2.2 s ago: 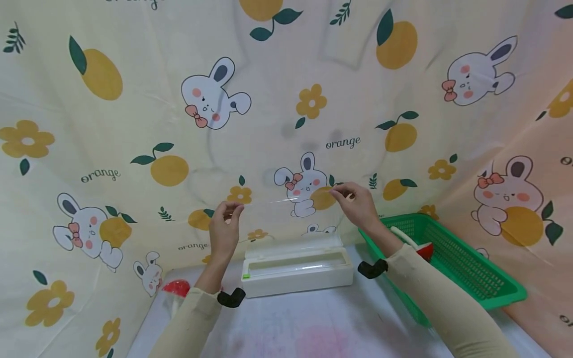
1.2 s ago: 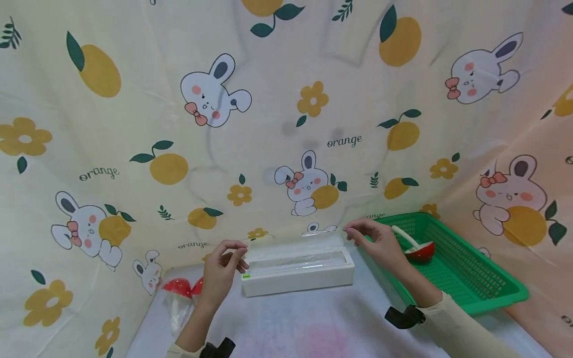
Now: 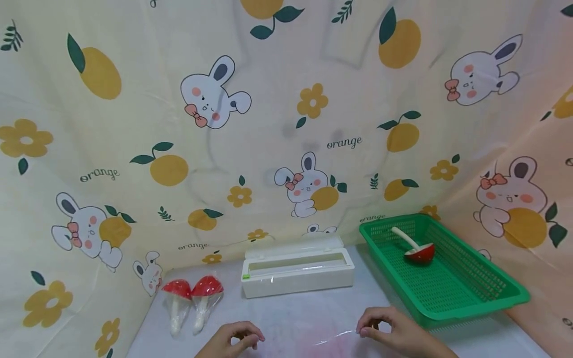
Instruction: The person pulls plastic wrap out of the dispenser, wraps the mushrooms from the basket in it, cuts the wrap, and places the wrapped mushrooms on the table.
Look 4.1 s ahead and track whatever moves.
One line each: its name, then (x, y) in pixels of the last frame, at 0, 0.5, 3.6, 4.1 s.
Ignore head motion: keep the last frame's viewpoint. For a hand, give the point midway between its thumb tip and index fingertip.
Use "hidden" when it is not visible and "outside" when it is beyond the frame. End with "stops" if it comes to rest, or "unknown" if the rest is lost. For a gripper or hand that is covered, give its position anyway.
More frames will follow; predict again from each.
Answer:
left hand: (266, 336) (269, 352) (271, 356) (272, 356)
right hand: (365, 329) (364, 347) (430, 238) (429, 243)

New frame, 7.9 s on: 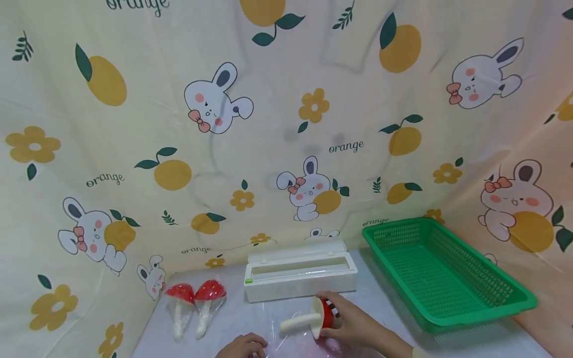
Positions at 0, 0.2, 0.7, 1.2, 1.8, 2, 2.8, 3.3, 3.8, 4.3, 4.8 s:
red-capped toy mushroom: (316, 317) (316, 318) (314, 319) (313, 319) (313, 317) (314, 316) (314, 316) (313, 313) (311, 311) (310, 301) (307, 288)
clear plastic wrap sheet: hidden (300, 340) (296, 326) (301, 323) (313, 324) (315, 324) (316, 323) (306, 317) (304, 315) (301, 304) (298, 291)
right hand: (321, 313) (320, 314) (319, 312) (318, 308) (348, 341) (352, 355) (349, 331) (331, 303) (325, 298) (323, 287) (318, 288)

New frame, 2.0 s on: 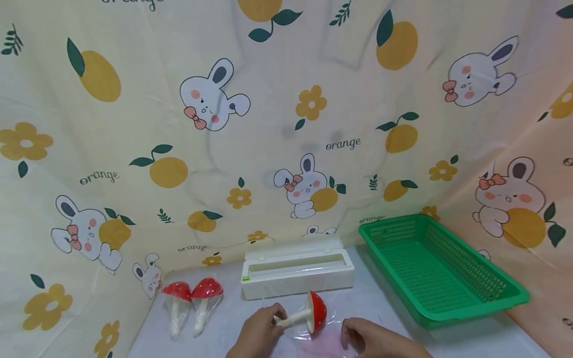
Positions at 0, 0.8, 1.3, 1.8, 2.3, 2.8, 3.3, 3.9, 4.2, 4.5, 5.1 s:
red-capped toy mushroom: (312, 313) (311, 313) (310, 310) (308, 308) (307, 298) (304, 286) (303, 277) (302, 258) (302, 252) (301, 242) (301, 231)
clear plastic wrap sheet: (312, 321) (313, 320) (303, 314) (301, 312) (298, 302) (295, 288) (294, 281) (293, 261) (293, 256) (293, 247) (293, 237)
left hand: (291, 324) (291, 324) (291, 324) (292, 322) (287, 308) (283, 288) (283, 278) (284, 267) (283, 259) (282, 249) (282, 238)
right hand: (349, 351) (346, 328) (327, 300) (322, 295) (320, 284) (315, 285) (312, 277) (311, 258) (311, 252) (310, 242) (310, 230)

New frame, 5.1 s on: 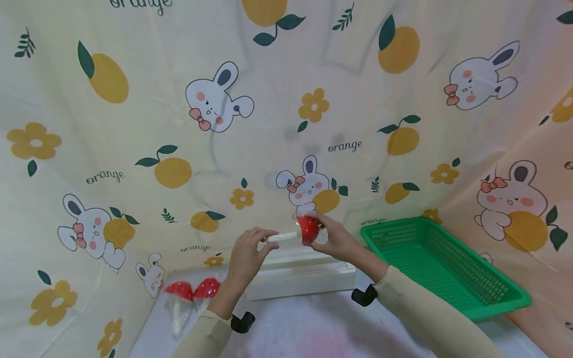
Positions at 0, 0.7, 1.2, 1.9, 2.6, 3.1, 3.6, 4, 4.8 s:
red-capped toy mushroom: (303, 232) (303, 228) (305, 250) (308, 265) (305, 266) (304, 265) (305, 264) (305, 257) (304, 242)
clear plastic wrap sheet: (295, 238) (295, 234) (295, 252) (298, 265) (299, 268) (297, 267) (297, 266) (296, 259) (295, 246)
left hand: (283, 239) (283, 234) (285, 250) (292, 266) (289, 267) (288, 265) (290, 266) (285, 259) (282, 246)
right hand: (311, 231) (312, 228) (314, 248) (316, 261) (319, 264) (314, 266) (314, 265) (313, 257) (312, 241)

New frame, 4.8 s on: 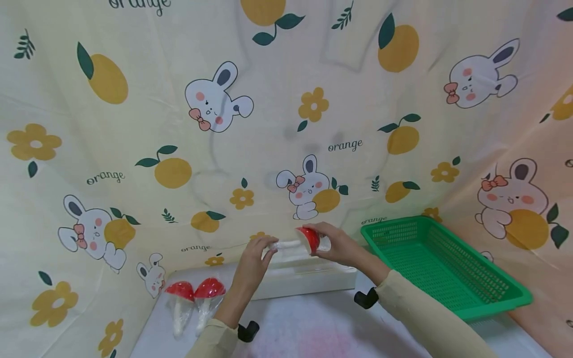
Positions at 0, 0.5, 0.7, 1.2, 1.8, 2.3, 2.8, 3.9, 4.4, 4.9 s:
red-capped toy mushroom: (304, 242) (304, 235) (303, 233) (303, 229) (304, 234) (308, 255) (309, 263) (306, 262) (307, 259) (304, 250)
clear plastic wrap sheet: (295, 246) (295, 240) (294, 238) (294, 234) (295, 239) (297, 256) (300, 265) (300, 264) (299, 262) (296, 254)
left hand: (282, 246) (281, 240) (281, 238) (279, 234) (279, 234) (282, 252) (292, 267) (290, 265) (289, 262) (287, 253)
right hand: (312, 240) (311, 235) (311, 232) (311, 228) (311, 233) (314, 252) (316, 259) (318, 266) (314, 258) (313, 249)

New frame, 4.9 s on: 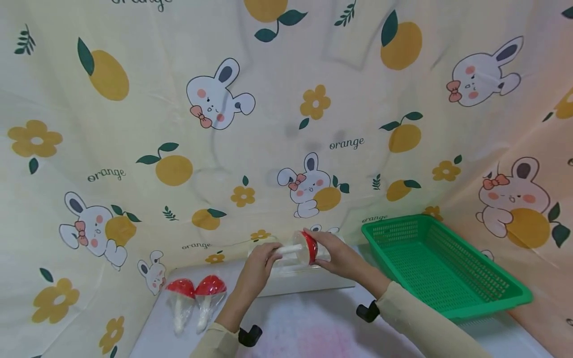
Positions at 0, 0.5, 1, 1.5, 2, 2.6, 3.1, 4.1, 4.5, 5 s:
red-capped toy mushroom: (305, 248) (305, 240) (306, 245) (309, 277) (309, 300) (307, 303) (306, 303) (302, 313) stops
clear plastic wrap sheet: (297, 252) (297, 245) (298, 249) (300, 278) (300, 300) (299, 304) stops
left hand: (288, 251) (287, 244) (286, 250) (291, 278) (295, 302) (294, 308) (290, 303) (260, 273) stops
right hand: (314, 247) (313, 240) (313, 246) (318, 279) (321, 298) (320, 303) (317, 304) (319, 284) (317, 266) (301, 254)

